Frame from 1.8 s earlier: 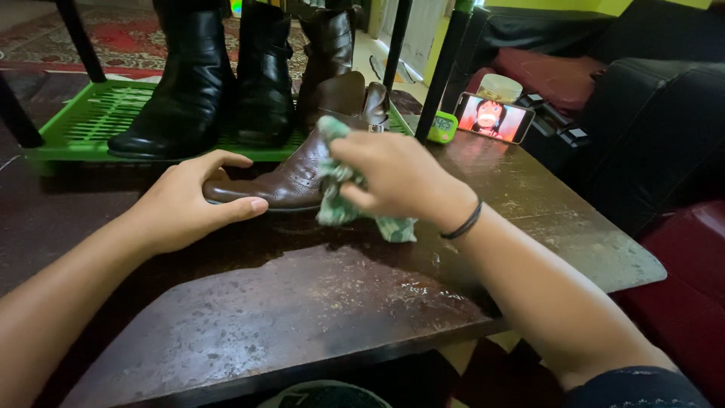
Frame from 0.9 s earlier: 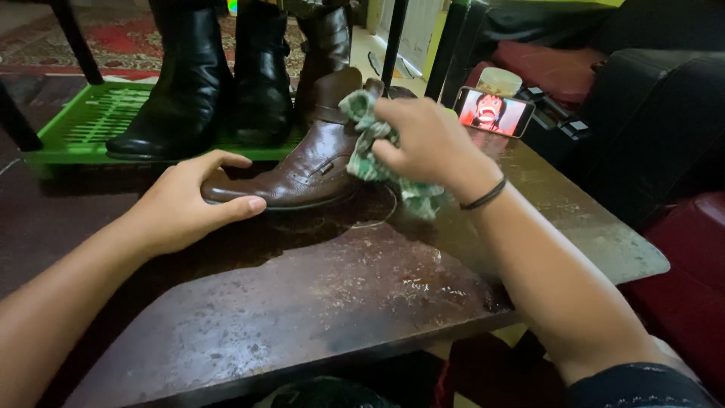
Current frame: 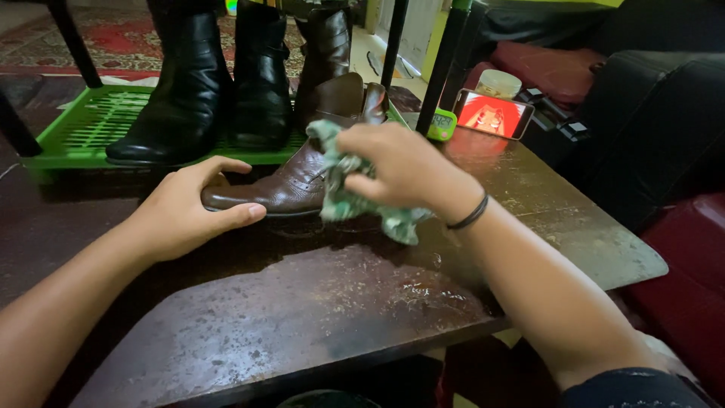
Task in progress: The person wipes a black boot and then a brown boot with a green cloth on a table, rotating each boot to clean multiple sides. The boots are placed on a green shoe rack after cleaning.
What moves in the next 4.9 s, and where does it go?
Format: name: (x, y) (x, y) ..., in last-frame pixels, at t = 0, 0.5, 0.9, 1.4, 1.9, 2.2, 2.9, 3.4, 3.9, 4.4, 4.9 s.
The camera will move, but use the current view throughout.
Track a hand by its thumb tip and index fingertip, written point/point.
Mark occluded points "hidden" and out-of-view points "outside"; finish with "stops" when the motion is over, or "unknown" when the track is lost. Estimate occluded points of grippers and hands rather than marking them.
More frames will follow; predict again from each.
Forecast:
brown leather ankle boot: (306, 176) (296, 181) (312, 171) (316, 171) (314, 173) (305, 176) (292, 189) (296, 185) (292, 185) (315, 188) (366, 138)
green checkered cloth: (343, 185) (330, 201) (362, 157) (371, 150) (360, 162) (344, 182) (328, 195) (333, 190) (326, 179) (345, 154) (298, 207)
left hand: (256, 215)/(246, 172) (255, 217)/(242, 173) (254, 214)/(242, 172) (256, 214)/(244, 172) (256, 215)/(244, 173) (256, 214)/(243, 172) (257, 216)/(244, 174) (256, 216)/(242, 175) (258, 218)/(241, 174) (266, 232)/(246, 169) (273, 247)/(258, 163)
right hand: (356, 175)/(347, 160) (339, 193)/(328, 170) (372, 146)/(365, 124) (384, 140)/(376, 113) (373, 153)/(367, 127) (354, 164)/(349, 152) (342, 186)/(326, 160) (348, 177)/(332, 154) (341, 172)/(331, 151) (362, 142)/(349, 118) (309, 190)/(298, 177)

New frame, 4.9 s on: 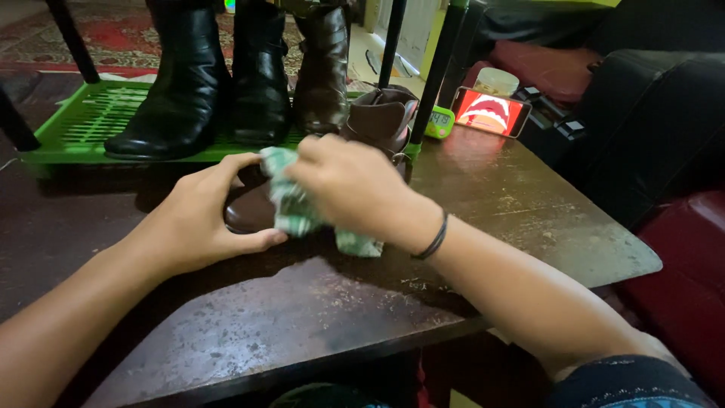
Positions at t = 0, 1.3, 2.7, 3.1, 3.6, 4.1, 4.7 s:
brown leather ankle boot: (365, 134) (312, 169) (317, 170) stops
green checkered cloth: (297, 202) (354, 134) (425, 170) (427, 165) (413, 95) (391, 159) (381, 155)
left hand: (272, 242)/(257, 158) (260, 214)/(236, 156) (238, 227)/(227, 153) (234, 212)/(229, 142) (240, 205)/(241, 140) (240, 207)/(230, 148) (243, 200)/(229, 147)
right hand: (308, 185)/(298, 172) (379, 123)/(355, 99) (396, 102)/(384, 113) (405, 125)/(380, 126) (435, 76)/(426, 46) (389, 143)/(394, 116) (386, 151)/(392, 117)

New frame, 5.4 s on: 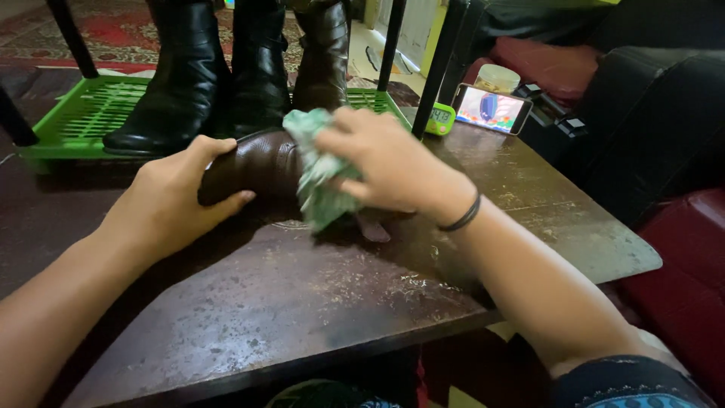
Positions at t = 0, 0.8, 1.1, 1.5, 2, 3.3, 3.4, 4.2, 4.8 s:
brown leather ankle boot: (285, 168) (282, 168) (266, 173) (237, 184) (362, 166) (353, 161) (369, 164) (263, 170) (281, 171)
green checkered cloth: (322, 172) (323, 159) (315, 163) (276, 159) (256, 145) (265, 147) (277, 126) (309, 190) (321, 195)
left hand: (239, 201)/(226, 146) (222, 168)/(213, 189) (220, 168)/(214, 188) (212, 165)/(207, 189) (213, 165)/(211, 183) (207, 161)/(206, 184) (208, 161)/(206, 186) (208, 163)/(202, 191) (209, 163)/(204, 193)
right hand: (328, 172)/(321, 151) (330, 176)/(312, 121) (332, 177)/(308, 129) (315, 174)/(277, 130) (281, 192)/(216, 165) (269, 197)/(239, 188) (276, 173)/(238, 158) (327, 196)/(310, 173) (323, 215)/(312, 177)

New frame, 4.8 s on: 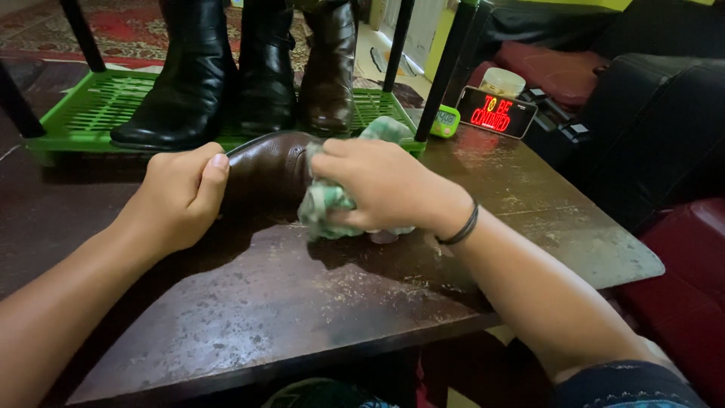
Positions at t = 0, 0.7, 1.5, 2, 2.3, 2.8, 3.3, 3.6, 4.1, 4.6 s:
brown leather ankle boot: (289, 170) (294, 169) (383, 160) (384, 156) (255, 187) (366, 164) (374, 163) (273, 169) (293, 161) (303, 165)
green checkered cloth: (328, 195) (331, 189) (277, 136) (272, 145) (275, 137) (238, 162) (268, 174) (314, 163) (335, 151) (346, 148)
left hand: (218, 160)/(212, 190) (217, 163)/(208, 187) (217, 163)/(215, 184) (208, 159)/(223, 181) (204, 156)/(220, 184) (205, 152)/(240, 167) (204, 151)/(224, 181) (206, 154)/(221, 181) (234, 173)/(239, 173) (237, 176)/(238, 182)
right hand: (330, 215)/(320, 176) (334, 217)/(326, 148) (290, 207)/(257, 157) (285, 197)/(260, 158) (305, 173)/(271, 144) (264, 206)/(227, 194) (281, 208)/(254, 194) (334, 181)/(321, 159) (352, 151)/(358, 125) (357, 144)/(353, 120)

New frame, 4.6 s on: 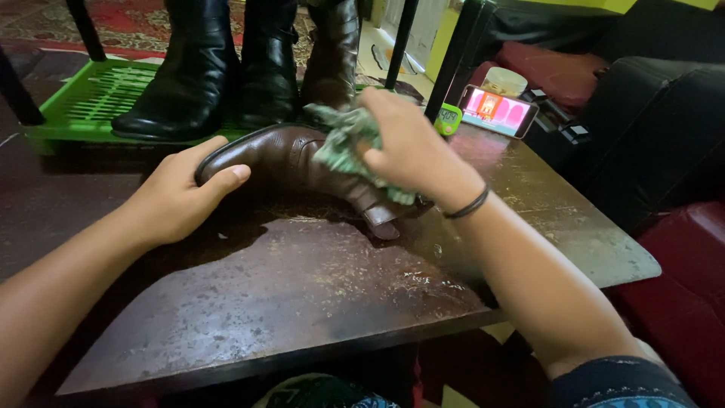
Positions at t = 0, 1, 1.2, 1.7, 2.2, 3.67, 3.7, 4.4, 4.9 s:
brown leather ankle boot: (306, 161) (318, 163) (285, 163) (321, 164) (289, 164) (284, 166) (284, 166) (312, 161) (240, 160)
green checkered cloth: (349, 145) (375, 148) (325, 172) (384, 135) (328, 161) (333, 167) (333, 167) (361, 153) (292, 148)
left hand: (239, 171)/(239, 177) (239, 173)/(238, 177) (240, 174)/(238, 176) (239, 174)/(239, 175) (239, 174)/(238, 178) (238, 173)/(237, 178) (239, 173)/(238, 178) (248, 174)/(226, 183) (247, 177)/(225, 183)
right hand: (360, 141)/(357, 117) (394, 141)/(392, 132) (356, 171)/(330, 142) (396, 130)/(396, 117) (322, 176)/(333, 129) (330, 195)/(325, 125) (329, 202)/(323, 123) (351, 161)/(372, 126) (320, 193)/(283, 119)

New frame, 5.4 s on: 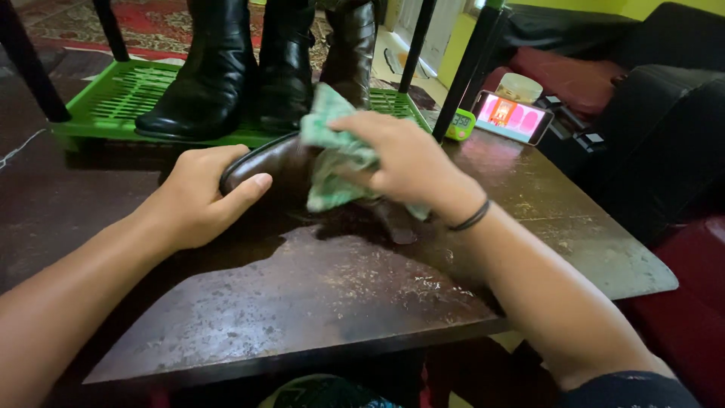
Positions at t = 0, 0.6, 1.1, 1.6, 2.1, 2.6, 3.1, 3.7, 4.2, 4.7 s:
brown leather ankle boot: (291, 168) (329, 158) (346, 140) (375, 128) (407, 106) (418, 89) (416, 87) (417, 76) stops
green checkered cloth: (335, 153) (425, 109) (465, 135) (452, 123) (454, 120) (455, 123) (454, 124) (451, 118) (453, 108) (453, 90)
left hand: (259, 181)/(250, 187) (210, 133)/(227, 160) (246, 137)/(268, 156) (306, 142)/(325, 158) (356, 122)/(365, 146) (406, 122)/(403, 142) (423, 126)/(420, 151) (406, 108)/(403, 128) (397, 95)/(409, 118) (390, 113)/(408, 130)
right hand: (334, 169)/(325, 127) (415, 139)/(419, 118) (448, 117)/(454, 99) (462, 127)/(461, 105) (443, 120)/(459, 105) (446, 125)/(459, 109) (448, 127)/(456, 114) (442, 124)/(449, 99) (452, 111)/(457, 98) (466, 85)/(469, 80)

